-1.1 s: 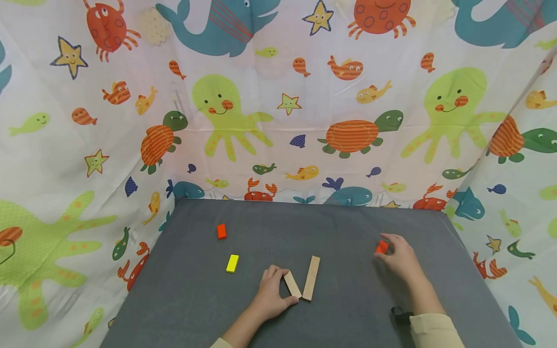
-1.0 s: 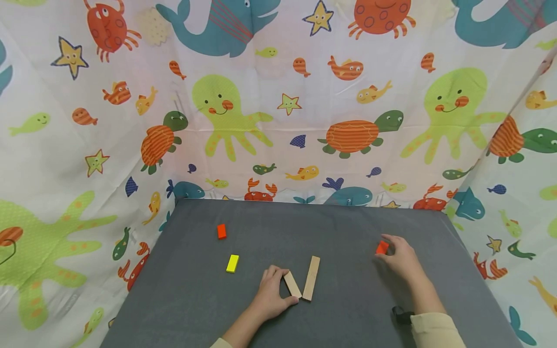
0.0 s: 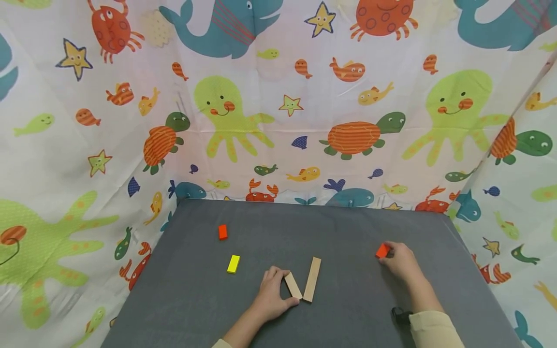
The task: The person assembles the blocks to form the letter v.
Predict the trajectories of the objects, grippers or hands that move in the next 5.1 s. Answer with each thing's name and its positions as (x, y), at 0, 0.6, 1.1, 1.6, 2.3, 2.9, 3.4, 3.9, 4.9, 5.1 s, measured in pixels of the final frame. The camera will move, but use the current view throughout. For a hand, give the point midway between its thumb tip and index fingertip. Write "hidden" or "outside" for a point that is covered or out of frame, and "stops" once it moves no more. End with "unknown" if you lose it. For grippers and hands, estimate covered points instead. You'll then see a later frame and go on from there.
small red-orange block: (383, 250) (383, 250) (380, 247) (373, 246) (365, 246) (351, 246) (345, 243) (339, 242) (330, 243) (328, 244)
right hand: (383, 251) (384, 249) (380, 246) (373, 245) (365, 245) (352, 244) (345, 242) (340, 241) (330, 241) (329, 242)

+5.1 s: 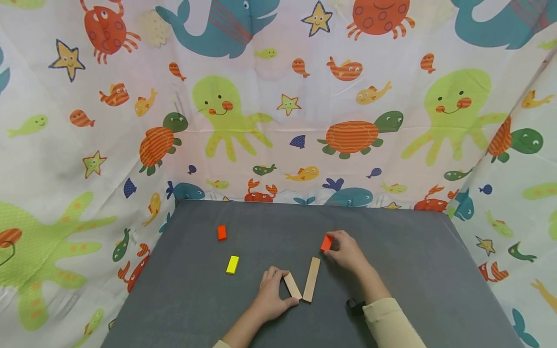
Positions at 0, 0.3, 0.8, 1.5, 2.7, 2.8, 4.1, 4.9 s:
small red-orange block: (326, 244) (323, 244) (320, 246) (318, 248) stops
right hand: (327, 242) (324, 243) (320, 244) (319, 246) (318, 248) (318, 248) (318, 253) (318, 254)

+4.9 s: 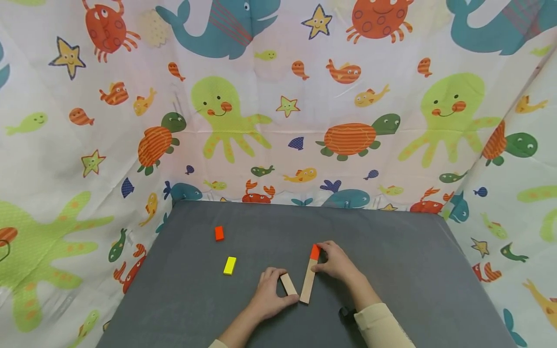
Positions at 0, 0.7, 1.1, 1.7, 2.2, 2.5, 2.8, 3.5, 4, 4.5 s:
left hand: (295, 281) (291, 272) (285, 266) (278, 260) (269, 257) (265, 257) (262, 257) (254, 256) (240, 258) (233, 260)

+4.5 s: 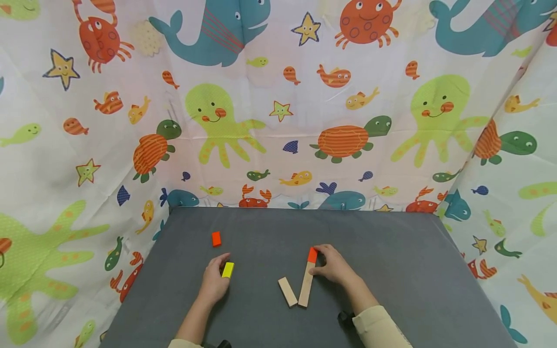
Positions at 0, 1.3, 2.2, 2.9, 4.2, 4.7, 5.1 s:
small yellow block: (228, 270) (232, 267) (234, 267) (241, 265) (252, 260) (257, 263) (262, 262)
left hand: (231, 265) (237, 267) (239, 266) (246, 264) (257, 261) (262, 262) (266, 262)

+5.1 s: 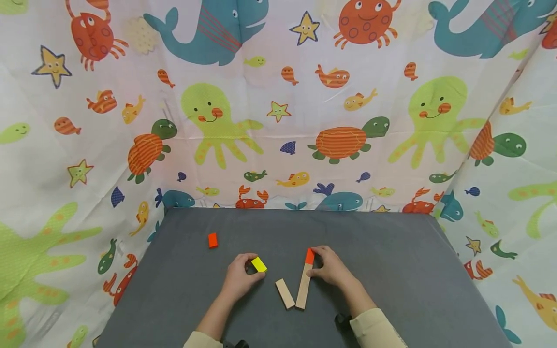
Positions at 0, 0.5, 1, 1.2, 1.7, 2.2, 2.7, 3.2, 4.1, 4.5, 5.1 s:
small yellow block: (259, 265) (264, 264) (267, 264) (268, 264) (272, 266) (273, 269) stops
left hand: (263, 264) (268, 263) (271, 264) (273, 263) (276, 265) (277, 268) (279, 270) (279, 270) (279, 270) (279, 270) (275, 265)

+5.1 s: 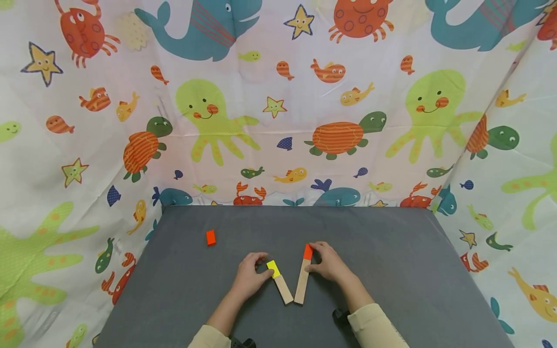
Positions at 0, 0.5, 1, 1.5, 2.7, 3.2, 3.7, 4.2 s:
left hand: (273, 261) (264, 254) (259, 250) (253, 248) (245, 244) (242, 241) (239, 237) (236, 235)

